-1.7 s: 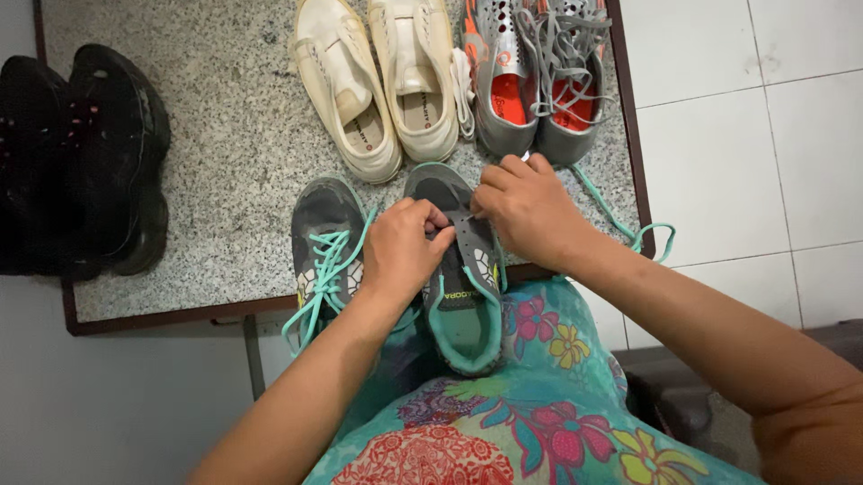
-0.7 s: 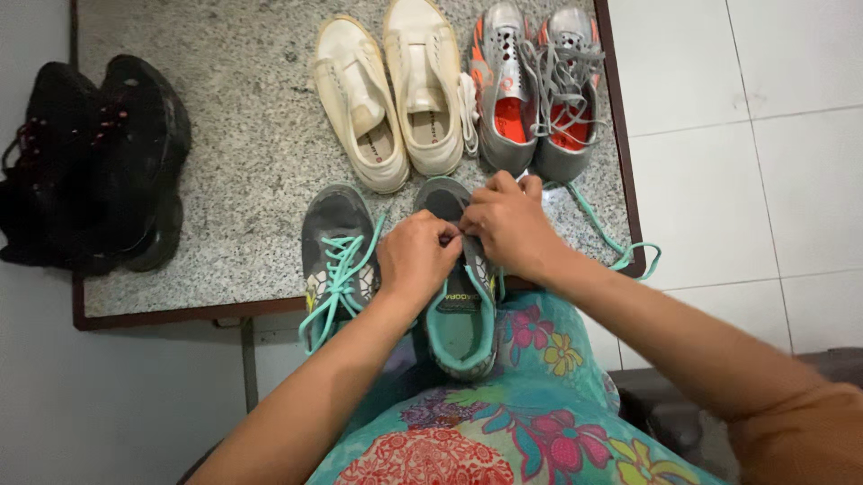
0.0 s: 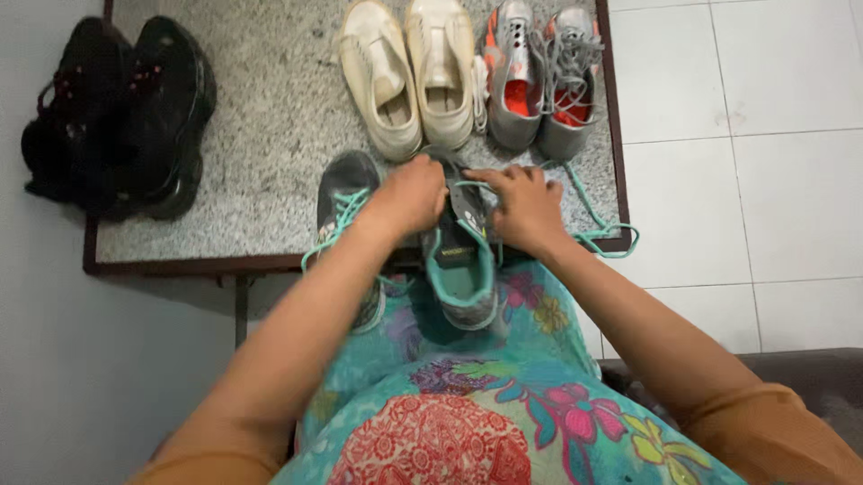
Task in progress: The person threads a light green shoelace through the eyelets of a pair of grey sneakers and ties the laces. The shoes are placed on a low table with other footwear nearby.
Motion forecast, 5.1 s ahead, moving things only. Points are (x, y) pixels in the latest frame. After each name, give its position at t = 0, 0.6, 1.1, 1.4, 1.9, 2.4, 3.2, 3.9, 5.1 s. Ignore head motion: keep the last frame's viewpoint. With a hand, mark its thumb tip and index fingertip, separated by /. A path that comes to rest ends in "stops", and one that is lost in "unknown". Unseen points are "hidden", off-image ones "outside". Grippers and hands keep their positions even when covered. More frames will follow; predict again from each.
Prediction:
light green shoelace: (591, 218) (587, 210) (580, 206) (575, 202) (426, 173) (407, 211) (485, 204) (507, 166) (491, 152)
left hand: (442, 190)/(436, 184) (439, 195)/(435, 191) (451, 186)/(443, 184) (447, 194)/(448, 195) (342, 141)/(351, 130) (217, 84)/(211, 80) (469, 243)/(432, 219) (438, 220)/(438, 213) (449, 236)/(441, 227)
right hand: (494, 210)/(476, 180) (473, 200)/(459, 177) (467, 199)/(453, 177) (467, 205)/(457, 182) (480, 198)/(457, 183) (465, 211)/(460, 180) (556, 110)/(545, 115) (459, 223)/(460, 214) (453, 226)/(457, 220)

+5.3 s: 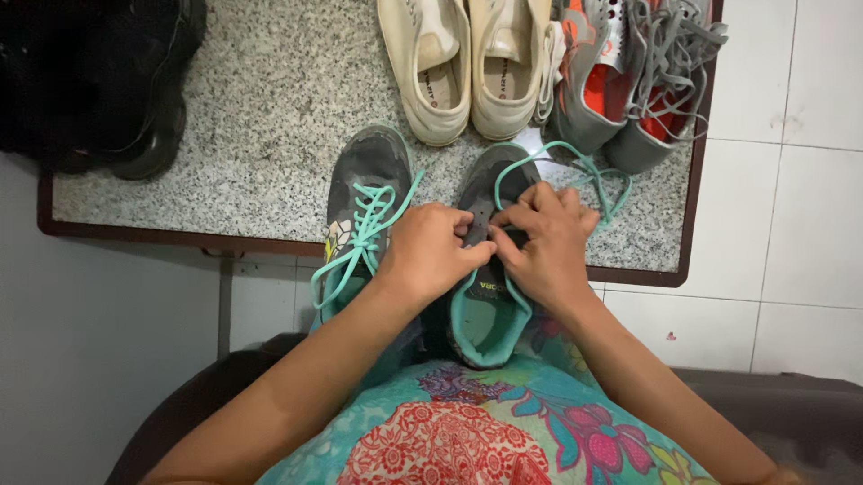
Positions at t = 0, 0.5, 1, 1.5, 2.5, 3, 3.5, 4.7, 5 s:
light green shoelace: (556, 147) (549, 146) (556, 147) (557, 148) (574, 154) (575, 154) (579, 148) (573, 158) (470, 235)
left hand: (491, 249)/(470, 216) (478, 235)/(477, 216) (469, 231)/(476, 209) (472, 233)/(476, 210) (475, 206)/(473, 207) (479, 206)/(472, 204) (482, 216)/(478, 203) (461, 176)/(455, 165) (357, 68)/(390, 99)
right hand: (492, 235)/(500, 227) (492, 232)/(500, 228) (493, 231)/(501, 225) (493, 227)/(500, 225) (492, 234)/(496, 229) (497, 233)/(501, 228) (498, 227)/(500, 225) (478, 232)/(498, 203) (477, 239)/(494, 208)

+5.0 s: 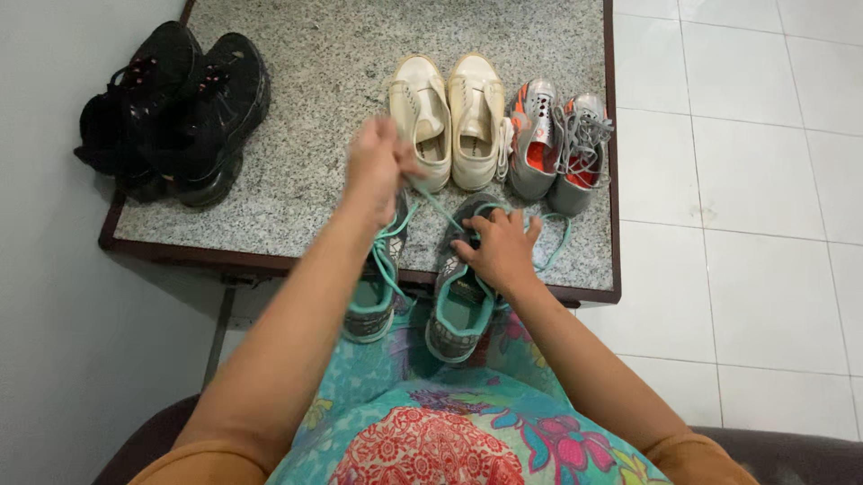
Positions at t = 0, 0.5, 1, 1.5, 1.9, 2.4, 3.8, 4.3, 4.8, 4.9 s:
grey sneaker with teal lining: (462, 280) (469, 268) (466, 274) (469, 266) (461, 317) (475, 288) (493, 286) (493, 286) (495, 252) (496, 253)
light green shoelace: (452, 221) (457, 221) (557, 237) (466, 201) (507, 272) (525, 284) (604, 133) (502, 234) (558, 211) (559, 211)
left hand: (387, 108)/(404, 129) (428, 107)/(422, 105) (447, 243)/(445, 235) (436, 180)/(440, 174) (479, 299)/(479, 259) (482, 249)/(492, 203) unknown
right hand: (457, 248)/(469, 226) (457, 243)/(467, 222) (457, 246)/(462, 208) (467, 228)/(474, 194) (522, 226)/(543, 202) (549, 230)/(552, 229) (774, 60)/(688, 14) (669, 67)/(655, 75) (476, 196)/(476, 179) (474, 196)/(475, 181)

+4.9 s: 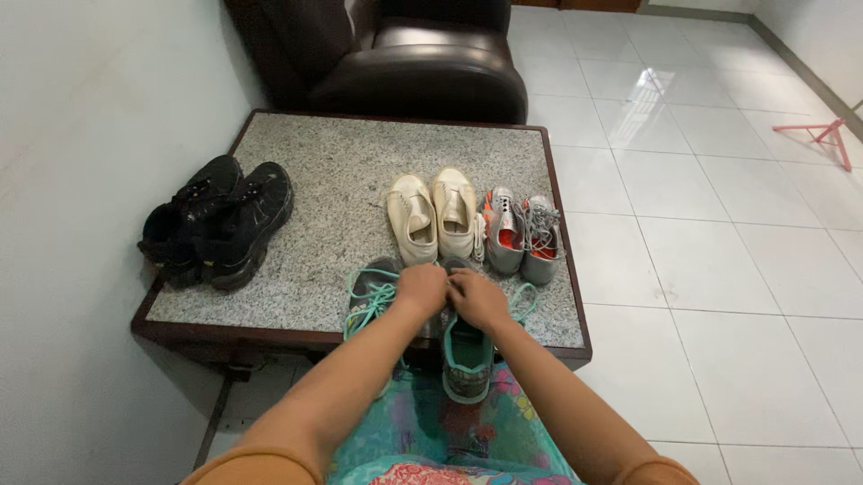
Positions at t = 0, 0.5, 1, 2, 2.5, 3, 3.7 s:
grey sneaker with teal lining: (467, 331) (466, 331) (468, 309) (468, 309) (468, 309) (462, 310) (469, 324)
light green shoelace: (519, 302) (439, 281) (458, 289) (459, 268) hidden hidden (382, 259)
left hand: (439, 292)/(434, 288) (414, 272)/(409, 269) (445, 193)/(448, 218) (550, 36)/(540, 67) unknown
right hand: (448, 292)/(447, 281) (443, 302)/(447, 283) (497, 201)/(498, 213) (579, 31)/(563, 53) unknown

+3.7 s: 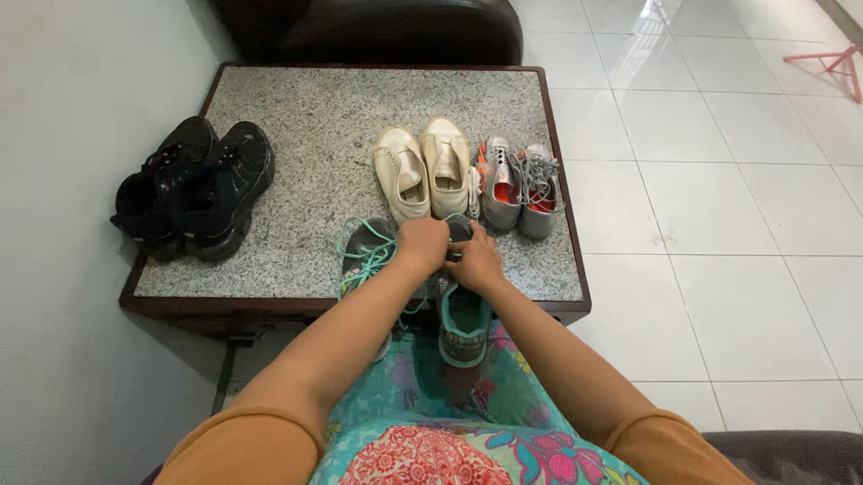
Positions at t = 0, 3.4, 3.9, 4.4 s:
grey sneaker with teal lining: (464, 294) hidden (440, 327) (455, 258)
right hand: (442, 267)/(443, 246) (431, 288)/(436, 228) (451, 303)/(446, 268) (451, 211)/(449, 192)

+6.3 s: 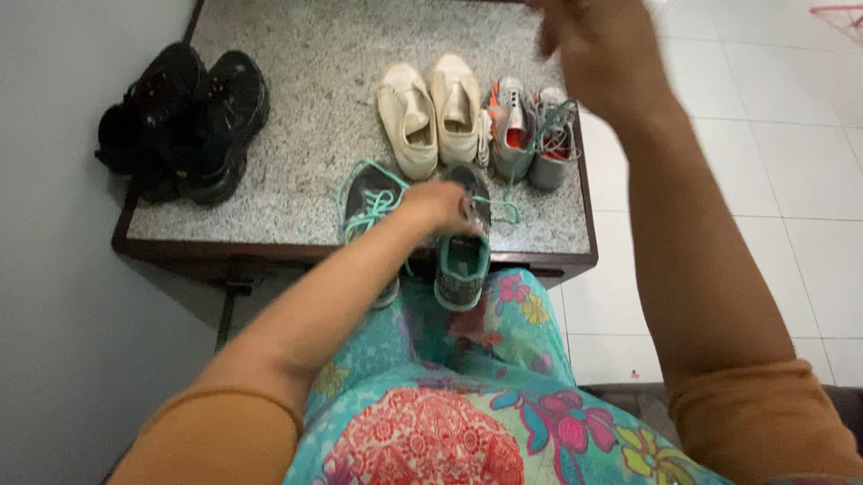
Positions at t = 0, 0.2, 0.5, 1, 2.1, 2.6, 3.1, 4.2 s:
grey sneaker with teal lining: (462, 237) (460, 243) (464, 247) stops
light green shoelace: (502, 205) (515, 188) (497, 214) (451, 214) (447, 220) (446, 221) (448, 224) (438, 224)
left hand: (480, 235)/(457, 215) (462, 242)/(444, 220) (471, 243)/(443, 214) (457, 249)/(430, 235) (439, 236)/(444, 234) (433, 238)/(442, 233) (434, 238)/(442, 230) (419, 201)/(419, 208)
right hand: (548, 11)/(538, 9) (603, 21)/(589, 18) (539, 145)/(516, 139) (470, 221)/(468, 215) (452, 224)/(458, 223) (450, 225)/(456, 225) (453, 228)/(460, 227) (449, 230)/(450, 221)

